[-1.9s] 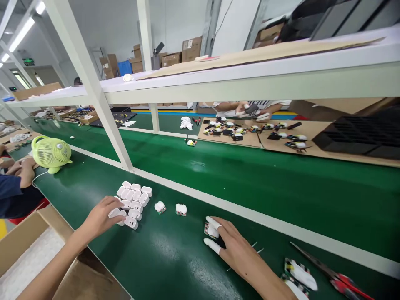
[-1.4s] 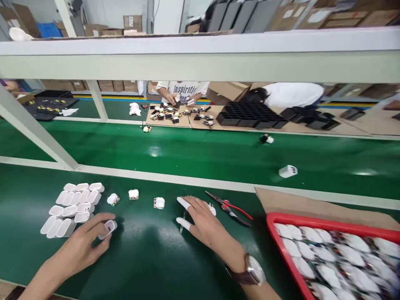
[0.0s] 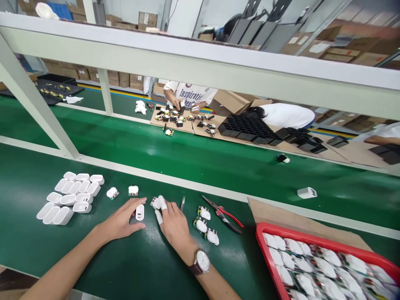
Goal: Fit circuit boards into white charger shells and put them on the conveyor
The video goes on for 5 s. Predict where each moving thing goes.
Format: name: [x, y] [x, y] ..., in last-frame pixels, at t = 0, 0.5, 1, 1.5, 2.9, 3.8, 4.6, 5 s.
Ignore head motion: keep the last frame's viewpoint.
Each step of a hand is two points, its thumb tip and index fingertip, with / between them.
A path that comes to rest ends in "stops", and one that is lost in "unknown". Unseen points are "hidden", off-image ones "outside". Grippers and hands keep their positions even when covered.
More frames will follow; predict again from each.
white charger shell: [140, 212] [140, 216] [140, 220] [142, 222] [142, 218] stops
white-topped circuit board: [156, 203] [159, 208] [150, 223] [148, 223] hidden hidden hidden hidden
metal tweezers: [182, 203] [182, 203] [182, 203] [182, 203] [181, 206] [151, 220] [156, 213] [161, 208]
left hand: [141, 223]/[147, 199] [140, 230]/[147, 199] [148, 225]/[147, 211] [148, 228]/[148, 209] [137, 225]/[142, 225] [137, 225]/[138, 207] [138, 226]/[144, 223] [139, 225]/[147, 226]
right hand: [160, 212]/[156, 203] [164, 215]/[163, 202] [158, 234]/[152, 224] [157, 233]/[155, 237] [181, 217]/[176, 210] [164, 227]/[161, 236] [166, 221]/[163, 227] [163, 213]/[163, 204]

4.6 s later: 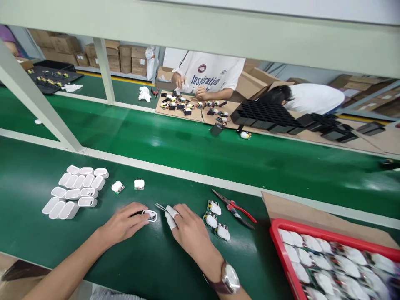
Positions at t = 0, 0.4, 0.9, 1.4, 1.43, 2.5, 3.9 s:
white charger shell: [149, 216] [159, 216] [179, 168] [239, 174] stops
metal tweezers: [164, 209] [170, 204] [182, 197] [179, 200] stops
white-topped circuit board: [139, 184] [139, 184] [139, 184] [139, 184] [139, 184] [157, 203] [151, 211]
left hand: [145, 222]/[151, 219] [146, 221]/[155, 223] [146, 163]/[146, 158] [112, 155]/[105, 157] [110, 158]/[103, 161] [147, 219]/[150, 192] [149, 216]/[153, 200]
right hand: [175, 216]/[171, 222] [171, 208]/[170, 199] [183, 206]/[178, 201] [167, 205]/[162, 196] [163, 203]/[158, 193] [163, 212]/[160, 202] [159, 220]/[155, 220]

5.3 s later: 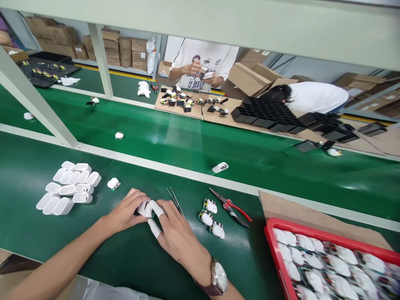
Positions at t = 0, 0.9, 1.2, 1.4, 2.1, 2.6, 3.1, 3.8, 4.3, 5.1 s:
metal tweezers: [174, 200] [174, 200] [174, 200] [174, 200] [174, 200] [174, 200] [174, 200] [170, 198] [192, 205] [192, 205]
white charger shell: [144, 209] [142, 208] [143, 209] [143, 210] [142, 211] [141, 211] [141, 207] [152, 209] [155, 206] [167, 197]
left hand: [149, 217]/[152, 201] [150, 218]/[152, 201] [150, 218]/[152, 201] [150, 219]/[152, 202] [150, 219]/[152, 203] [152, 221]/[152, 205] [148, 216]/[152, 203] [147, 212]/[150, 214] [146, 213]/[154, 211] [146, 189]/[145, 189]
right hand: [157, 219]/[151, 212] [158, 219]/[152, 213] [162, 223]/[153, 220] [162, 224]/[151, 219] [164, 224]/[152, 216] [161, 223]/[152, 221] [148, 217]/[144, 213] [178, 207]/[170, 203] [158, 215]/[151, 206] [178, 207]/[170, 200]

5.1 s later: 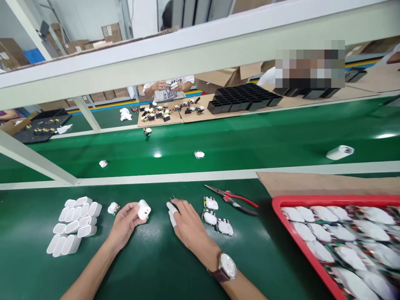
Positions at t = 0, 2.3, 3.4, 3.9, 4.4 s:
white charger shell: [144, 209] [176, 166] stops
white charger shell: hidden hidden [90, 244] [151, 224] [152, 233]
white-topped circuit board: [199, 154] [225, 152] [160, 205] [162, 215] [159, 225]
white-topped circuit board: hidden [130, 192] [138, 200] stops
left hand: [140, 207]/[142, 207] [130, 195]/[136, 182] [90, 249]/[91, 243] [155, 231]/[156, 230] [161, 245]/[159, 227]
right hand: [178, 216]/[169, 212] [214, 154]/[216, 149] [169, 212]/[162, 205] [170, 219]/[163, 210] [172, 230]/[164, 217]

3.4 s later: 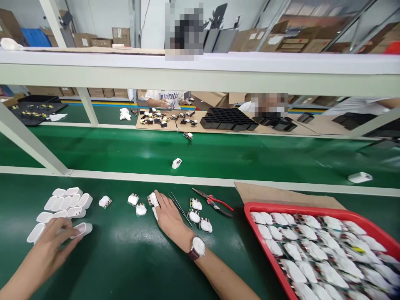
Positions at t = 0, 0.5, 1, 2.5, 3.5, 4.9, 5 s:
white charger shell: [82, 230] [142, 212] [133, 209] [126, 208] [155, 200] [134, 159] [134, 159]
white-topped circuit board: [152, 200] [154, 208] [154, 214] [145, 224] hidden hidden hidden
white-topped circuit board: [141, 210] [141, 210] [141, 210] [141, 210] [141, 210] [150, 212] [150, 212]
left hand: [80, 236]/[81, 230] [145, 223]/[146, 222] [150, 236]/[150, 220] [144, 232]/[149, 220] [140, 206]/[142, 212] [87, 214]/[88, 214] [99, 214]/[99, 212]
right hand: [159, 207]/[153, 201] [159, 214]/[154, 204] [163, 222]/[157, 208] [147, 233]/[143, 226] [146, 223]/[143, 207] [158, 220]/[150, 214] [152, 221]/[150, 212]

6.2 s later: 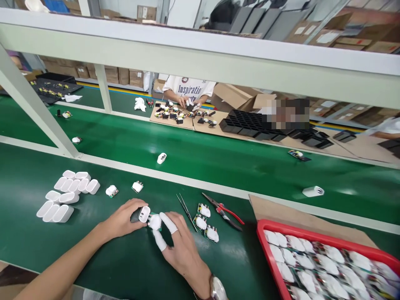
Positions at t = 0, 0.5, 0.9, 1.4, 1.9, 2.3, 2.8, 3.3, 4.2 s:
metal tweezers: [187, 212] [187, 212] [187, 212] [187, 212] [187, 212] [187, 212] [187, 212] [187, 212] [179, 199]
white charger shell: [144, 214] [140, 211] [144, 215] [144, 216] [147, 216] [149, 217] [150, 218] [150, 218] [154, 218]
left hand: [143, 223]/[149, 206] [142, 220]/[149, 207] [143, 222]/[149, 200] [143, 221]/[150, 201] [144, 224]/[149, 202] [143, 224]/[149, 198] [142, 224]/[150, 201] [144, 184]/[149, 174] [150, 213]/[155, 202]
right hand: [162, 229]/[160, 213] [163, 223]/[160, 209] [160, 228]/[152, 214] [159, 227]/[150, 219] [147, 226]/[144, 217] [148, 224]/[142, 216] [151, 223]/[144, 217] [154, 223]/[148, 216] [183, 204]/[179, 194]

